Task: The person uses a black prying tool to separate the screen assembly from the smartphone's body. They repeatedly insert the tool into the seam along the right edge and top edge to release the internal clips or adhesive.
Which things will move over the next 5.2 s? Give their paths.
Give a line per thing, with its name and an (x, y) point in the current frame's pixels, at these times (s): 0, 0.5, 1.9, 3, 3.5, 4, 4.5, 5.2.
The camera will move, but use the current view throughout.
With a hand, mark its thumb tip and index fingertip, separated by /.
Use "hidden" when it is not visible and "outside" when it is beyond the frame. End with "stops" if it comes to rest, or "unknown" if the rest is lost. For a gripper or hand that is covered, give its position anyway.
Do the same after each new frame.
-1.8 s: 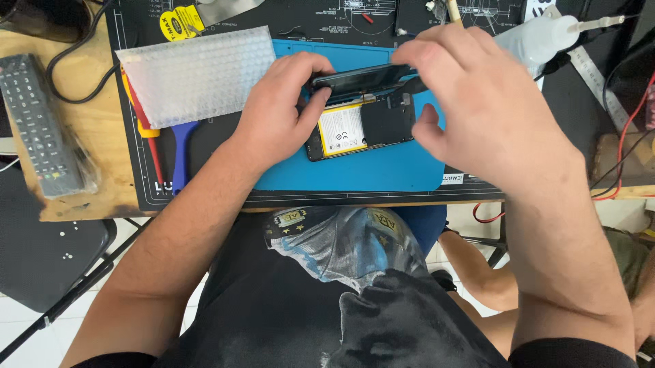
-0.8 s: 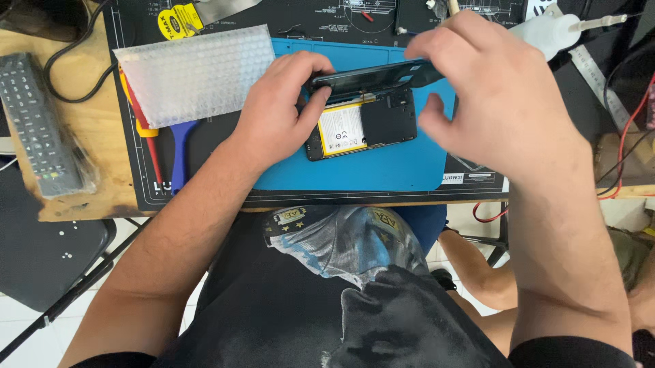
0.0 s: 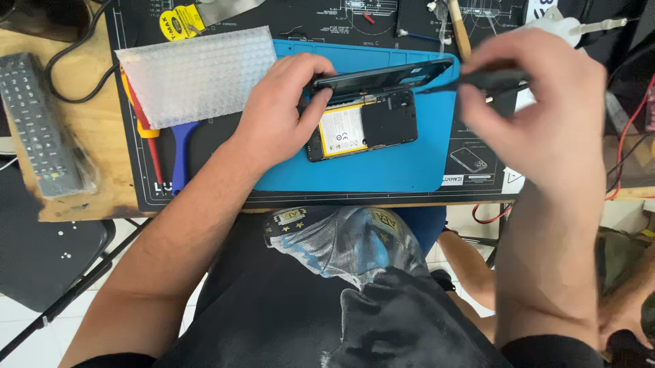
black precision screwdriver: (483, 81) (462, 139) (459, 147) hidden hidden (473, 155) (522, 131) (472, 97)
right hand: (474, 89)/(471, 72) (472, 153)/(478, 130) (483, 101)/(475, 99) (459, 77)/(459, 87) (484, 84)/(482, 64) (462, 150)/(476, 121) (553, 117)/(573, 111) (487, 88)/(487, 84)

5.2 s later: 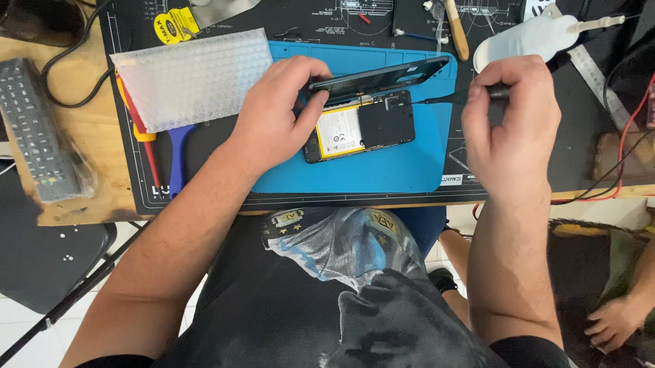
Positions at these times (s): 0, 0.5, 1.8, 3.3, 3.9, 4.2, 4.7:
black precision screwdriver: (469, 96) (463, 101) (447, 96) (453, 94) (457, 94) (457, 95) (457, 100)
right hand: (483, 87)/(484, 83) (465, 106)/(450, 77) (440, 102)/(447, 71) (436, 118)/(443, 69) (456, 103)/(447, 72) (454, 106)/(442, 78) (442, 105)/(439, 90)

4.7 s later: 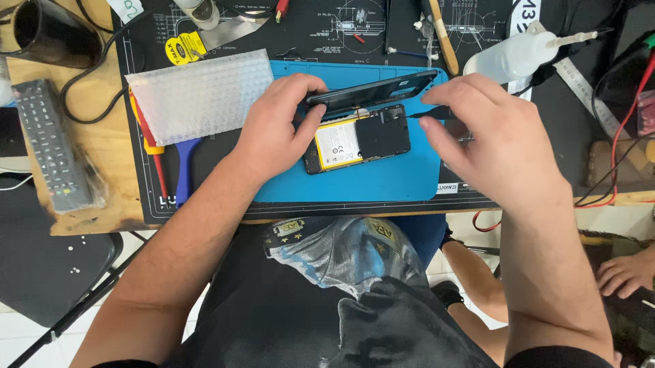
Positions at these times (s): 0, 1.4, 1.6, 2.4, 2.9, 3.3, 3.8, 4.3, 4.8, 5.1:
black precision screwdriver: (446, 112) (448, 159) (446, 167) hidden hidden hidden hidden hidden (450, 151) (501, 119)
right hand: (432, 117)/(429, 104) (446, 173)/(459, 143) (452, 155)/(438, 148) (450, 110)/(441, 110) (414, 133)/(411, 129) (382, 129)/(376, 123) (407, 123)/(409, 119) (456, 80)/(452, 78) (440, 153)/(446, 127) (489, 122)/(523, 119)

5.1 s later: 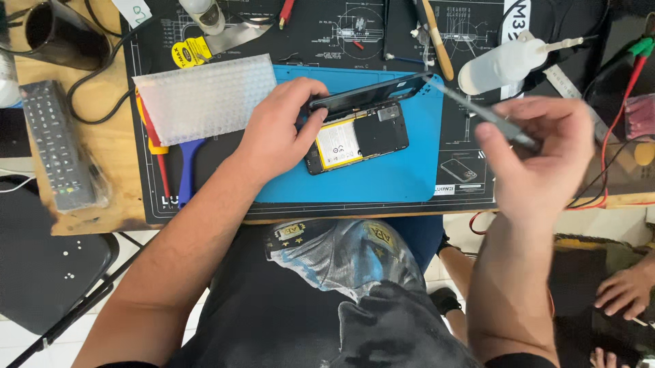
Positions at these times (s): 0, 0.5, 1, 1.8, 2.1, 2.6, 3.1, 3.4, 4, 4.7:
black precision screwdriver: (493, 120) (519, 103) (447, 88) (414, 96) (415, 88) (417, 87) (414, 92) (422, 88) (443, 157) (435, 149)
right hand: (482, 122)/(514, 119) (528, 108)/(551, 94) (434, 87)/(449, 75) (411, 101)/(410, 86) (416, 93)/(418, 79) (405, 96)/(418, 70) (442, 107)/(410, 75) (415, 89)/(419, 79) (454, 165)/(457, 137) (439, 138)/(420, 143)

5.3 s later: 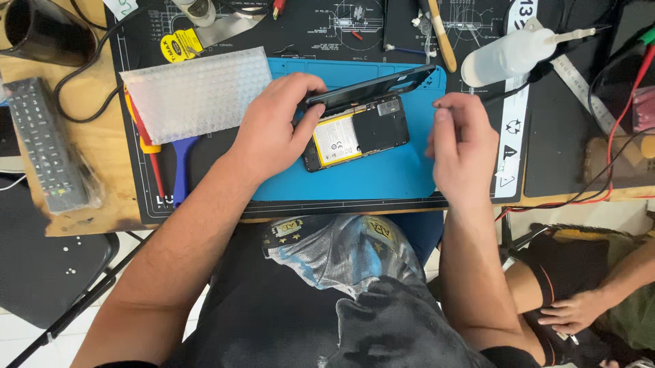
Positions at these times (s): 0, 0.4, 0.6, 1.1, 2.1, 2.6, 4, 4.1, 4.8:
black precision screwdriver: hidden hidden hidden hidden (536, 109) (459, 79) (454, 77) (451, 80) (430, 80)
right hand: (444, 113)/(434, 106) (454, 91)/(445, 91) (439, 86)/(435, 87) (481, 97)/(476, 95) (520, 99)/(523, 99) (463, 73)/(470, 68) (443, 71)/(455, 66) (436, 73)/(454, 72) (431, 85)/(429, 61)

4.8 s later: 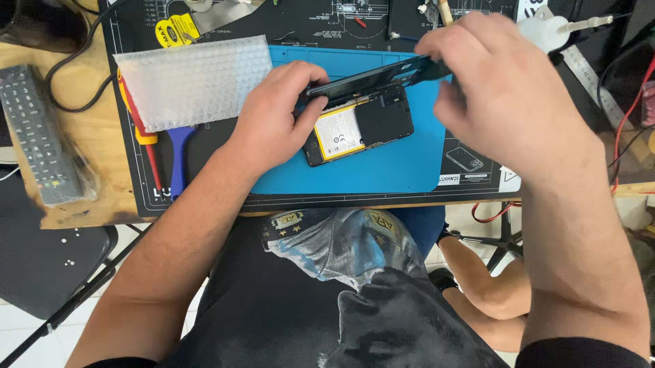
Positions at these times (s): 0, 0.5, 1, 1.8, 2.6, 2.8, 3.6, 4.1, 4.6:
black precision screwdriver: (438, 71) (439, 72) (438, 70) (503, 85) (451, 133) (441, 122) hidden hidden hidden
right hand: (438, 75)/(438, 50) (439, 77)/(436, 56) (429, 78)/(434, 40) (487, 89)/(505, 73) (454, 135)/(452, 139) (440, 122)/(442, 127) (442, 107)/(437, 100) (449, 82)/(440, 80) (439, 64)/(440, 70)

